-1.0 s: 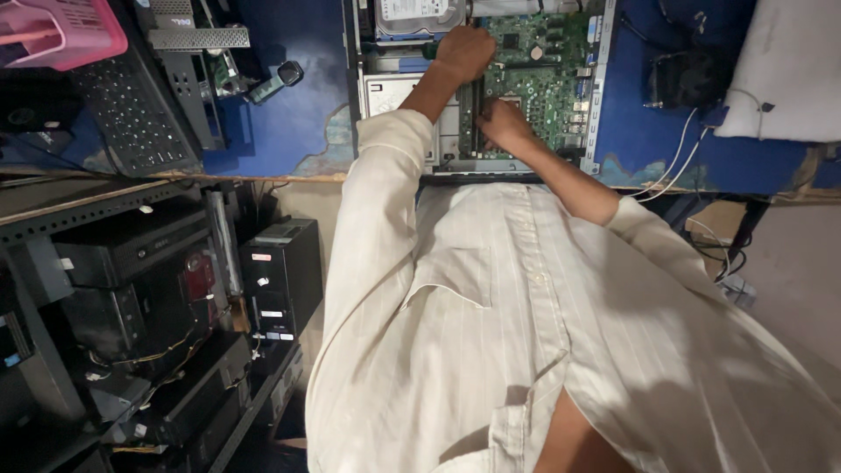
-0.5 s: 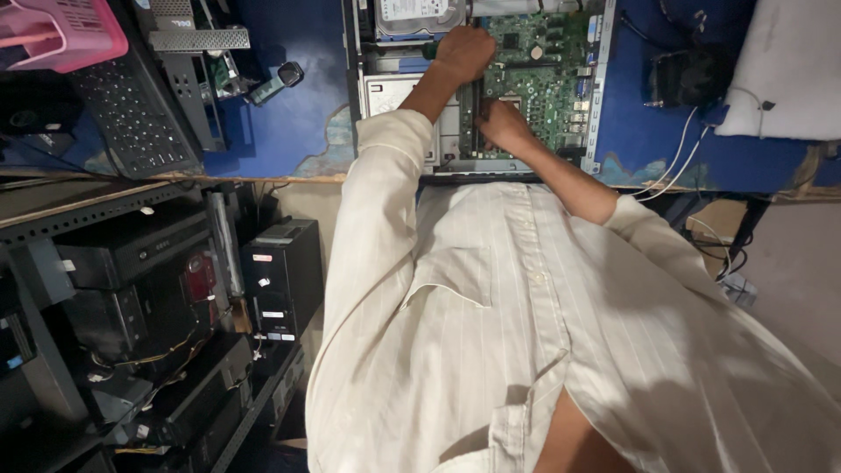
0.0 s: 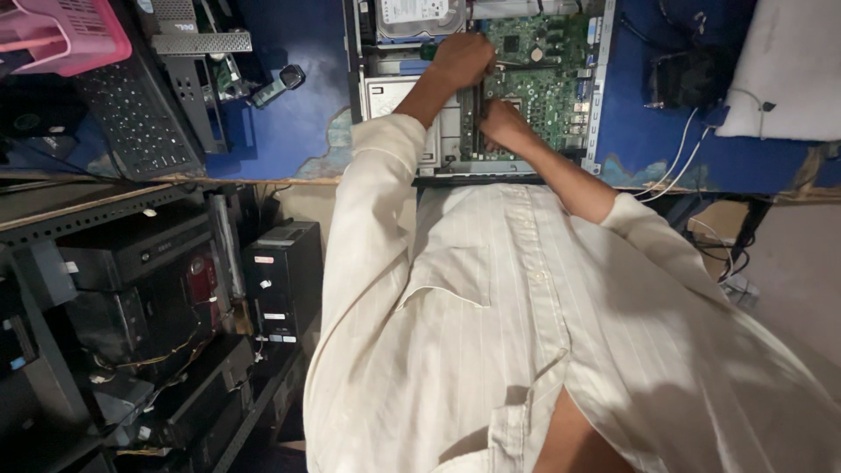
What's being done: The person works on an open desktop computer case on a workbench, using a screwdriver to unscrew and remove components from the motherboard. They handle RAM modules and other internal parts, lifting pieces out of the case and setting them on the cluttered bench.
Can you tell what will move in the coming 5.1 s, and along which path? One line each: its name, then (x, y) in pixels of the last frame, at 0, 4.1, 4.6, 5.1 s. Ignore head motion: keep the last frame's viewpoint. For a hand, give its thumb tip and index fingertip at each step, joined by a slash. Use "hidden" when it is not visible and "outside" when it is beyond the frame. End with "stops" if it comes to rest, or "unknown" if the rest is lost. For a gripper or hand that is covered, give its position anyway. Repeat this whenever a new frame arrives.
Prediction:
green-handled screwdriver: (463, 63) hidden (440, 74) (454, 70)
RAM module: (478, 101) (471, 120) stops
right hand: (476, 118)/(481, 125) (476, 144)/(475, 143) (469, 127)/(470, 126) (471, 133)/(473, 135)

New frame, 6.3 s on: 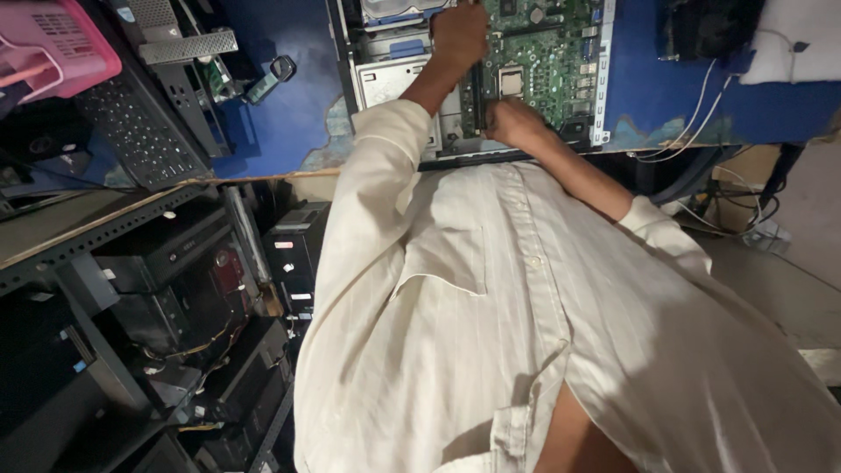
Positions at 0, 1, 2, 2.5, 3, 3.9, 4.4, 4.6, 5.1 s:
right hand: (486, 135)/(491, 124) (480, 66)/(482, 69) (485, 115)/(490, 119) (497, 128)/(495, 127) (497, 123)/(487, 76) (492, 104)/(484, 82) (493, 106)/(483, 65) (491, 105)/(484, 63) (490, 103)/(488, 54)

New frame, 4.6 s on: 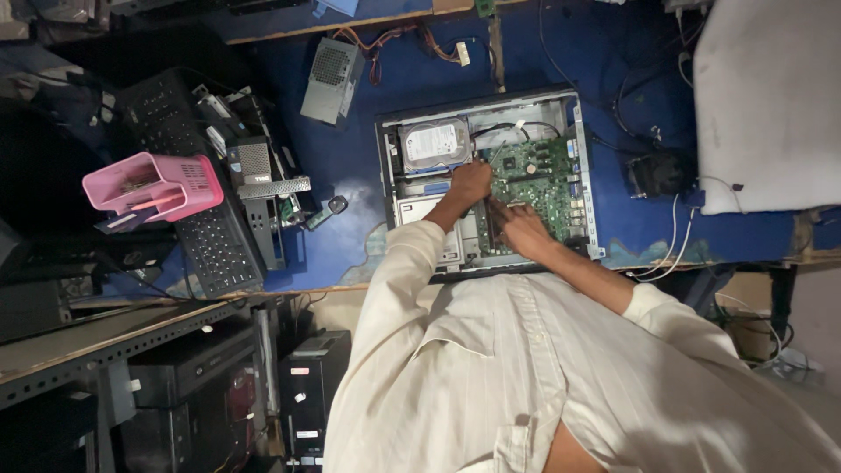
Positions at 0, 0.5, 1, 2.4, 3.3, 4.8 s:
right hand: (499, 241)/(491, 210) (499, 240)/(494, 203) (500, 242)/(503, 220) (500, 254)/(498, 228) (501, 255)/(497, 226) (496, 243)/(507, 240)

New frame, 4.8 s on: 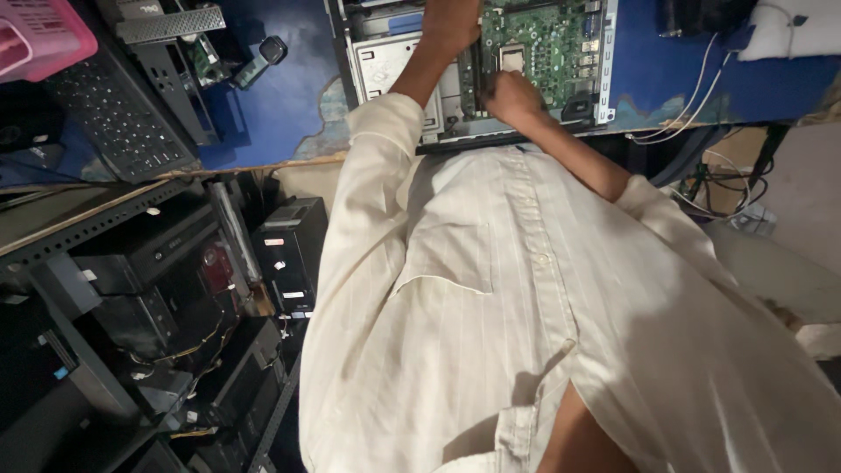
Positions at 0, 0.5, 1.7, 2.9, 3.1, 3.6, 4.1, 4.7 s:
green-handled screwdriver: hidden (439, 25) (390, 76) stops
RAM module: (480, 68) (485, 64) (492, 71) (481, 76) (483, 70) (487, 60) (492, 60) (494, 56)
right hand: (480, 94)/(492, 91) (507, 89)/(506, 79) (498, 80)/(504, 67) (473, 88)/(485, 82) (478, 87)/(485, 87) (486, 84)/(490, 75) (493, 84)/(500, 79) (496, 83)/(502, 76)

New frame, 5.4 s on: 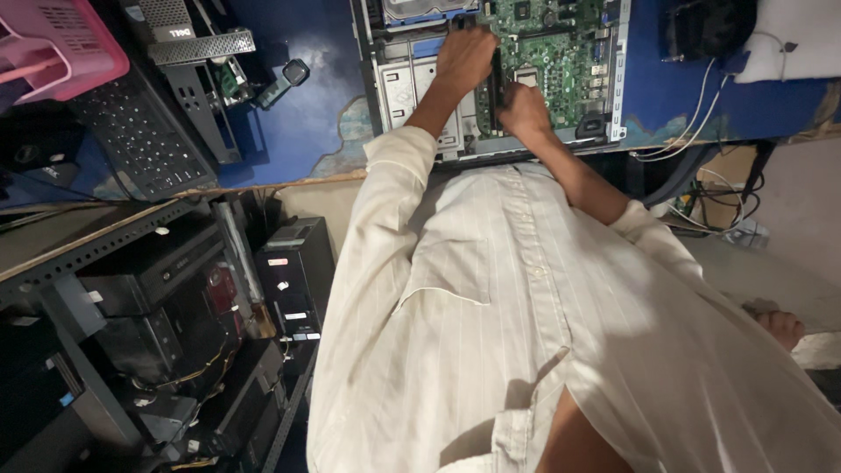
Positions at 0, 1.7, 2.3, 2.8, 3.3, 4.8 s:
right hand: (498, 106)/(506, 100) (491, 76)/(500, 80) (497, 84)/(503, 84) (494, 82)/(503, 79) (499, 80)/(504, 84) (488, 81)/(501, 75)

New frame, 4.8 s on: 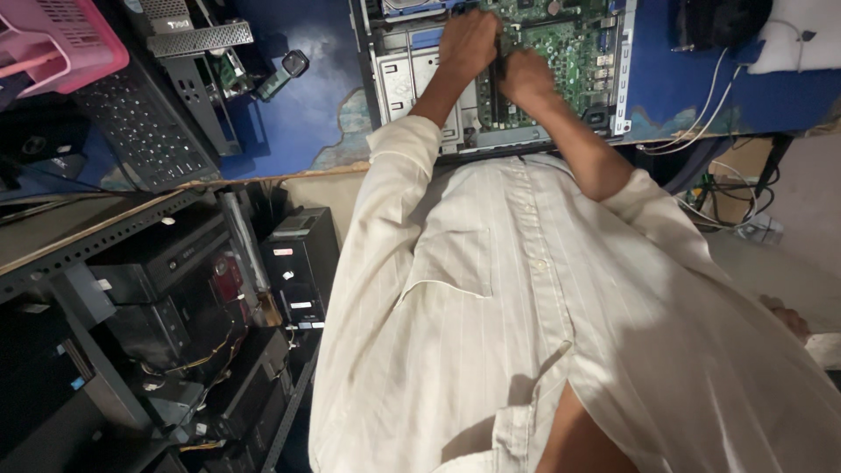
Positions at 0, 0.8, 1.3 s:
right hand: (493, 71)/(507, 64) (494, 112)/(502, 116) (490, 108)/(498, 108)

